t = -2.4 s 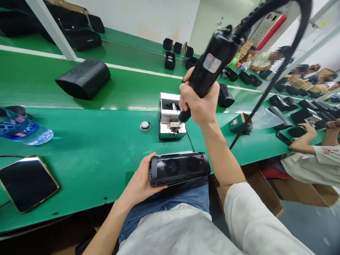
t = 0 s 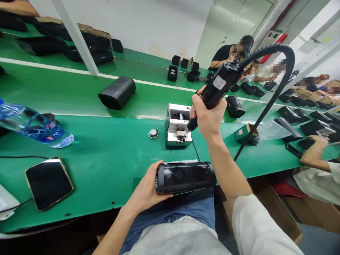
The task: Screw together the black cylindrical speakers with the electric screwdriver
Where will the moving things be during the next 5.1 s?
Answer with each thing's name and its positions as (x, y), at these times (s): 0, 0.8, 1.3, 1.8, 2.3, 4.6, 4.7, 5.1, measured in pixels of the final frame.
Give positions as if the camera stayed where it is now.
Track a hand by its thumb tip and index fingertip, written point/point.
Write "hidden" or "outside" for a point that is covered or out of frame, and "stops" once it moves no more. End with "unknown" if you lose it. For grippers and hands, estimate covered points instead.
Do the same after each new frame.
black electric screwdriver: (215, 91) (211, 87) (217, 94) (283, 119) (251, 130) hidden (267, 137) (224, 99)
black cylindrical speaker: (186, 177) (185, 177) (185, 176) (183, 178) (184, 178) (171, 172) (188, 181) (185, 181)
left hand: (168, 191)/(163, 162) (169, 190)/(164, 162) (170, 191)/(164, 162) (169, 189)/(164, 162) (169, 190)/(163, 163) (174, 197)/(166, 161) (174, 206)/(165, 165) (170, 199)/(163, 164)
right hand: (191, 95)/(198, 96) (183, 94)/(191, 97) (194, 97)/(201, 101) (248, 119)/(261, 117) (229, 131)/(238, 129) unknown

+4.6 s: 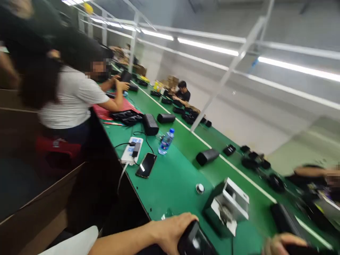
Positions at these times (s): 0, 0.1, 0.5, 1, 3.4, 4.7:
black electric screwdriver: hidden outside (294, 212) (290, 208) (314, 253) (284, 198)
black cylindrical speaker: (198, 242) outside outside outside outside outside
left hand: outside/(199, 224) outside/(198, 225) outside/(200, 222) outside/(200, 221) outside/(202, 213) outside/(204, 214)

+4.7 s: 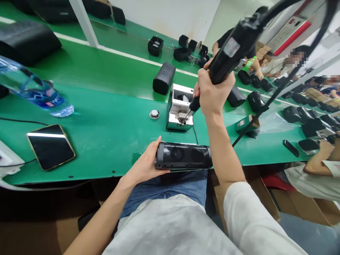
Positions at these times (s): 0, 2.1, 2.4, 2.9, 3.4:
black electric screwdriver: (223, 62) (230, 147) (260, 74) (226, 67) (275, 100)
right hand: (194, 65)/(204, 71) (190, 165)/(197, 153) (227, 69)/(241, 72) (202, 69)/(209, 74) (245, 94)/(262, 90)

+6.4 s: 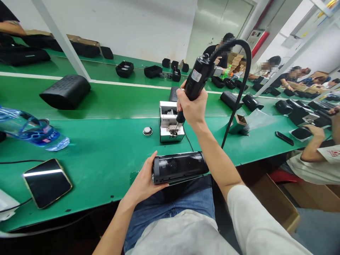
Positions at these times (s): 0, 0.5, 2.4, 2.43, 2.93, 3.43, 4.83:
black electric screwdriver: (193, 85) (194, 79) hidden hidden outside (220, 157) (221, 154)
black cylindrical speaker: (180, 167) (180, 167) (182, 169) (183, 169) (174, 170) (123, 104) (152, 97)
black cylindrical speaker: (174, 94) (174, 94) (174, 94) (174, 94) (174, 94) (174, 94) (203, 96)
left hand: (166, 181)/(156, 152) (167, 181)/(157, 151) (170, 191)/(158, 154) (170, 190)/(157, 154) (157, 182)/(151, 159) (122, 116)/(93, 109) (210, 94)/(204, 94)
right hand: (176, 89)/(182, 90) (175, 82)/(181, 88) unknown

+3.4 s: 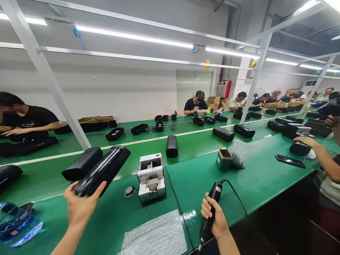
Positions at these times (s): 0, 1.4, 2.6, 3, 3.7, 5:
black electric screwdriver: (210, 211) (211, 206) (164, 160) (144, 152) (150, 146) hidden
black cylindrical speaker: (103, 172) (136, 155) stops
black cylindrical speaker: (172, 146) (182, 142) (157, 240) (158, 237) (158, 237) (141, 244)
left hand: (104, 182)/(79, 182) (188, 139)/(185, 139) outside/(129, 220) outside/(129, 221) outside/(131, 219) outside/(138, 219)
right hand: (207, 196)/(207, 196) (208, 195)/(206, 196) (152, 158)/(156, 154) (130, 155)/(140, 155) (135, 149)/(145, 150) unknown

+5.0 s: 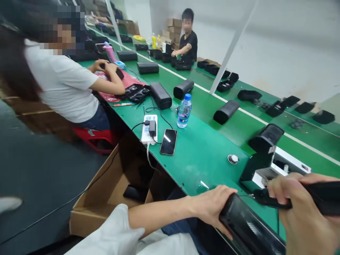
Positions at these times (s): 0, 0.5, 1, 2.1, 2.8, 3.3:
black electric screwdriver: hidden (333, 190) outside outside outside outside
black cylindrical speaker: (252, 228) (249, 224) (257, 235) (242, 224) (254, 233) (255, 233)
left hand: (231, 251)/(240, 192) (229, 231)/(240, 190) (225, 223)/(238, 189) (230, 221)/(234, 185) (227, 225)/(237, 190) (228, 225)/(238, 190)

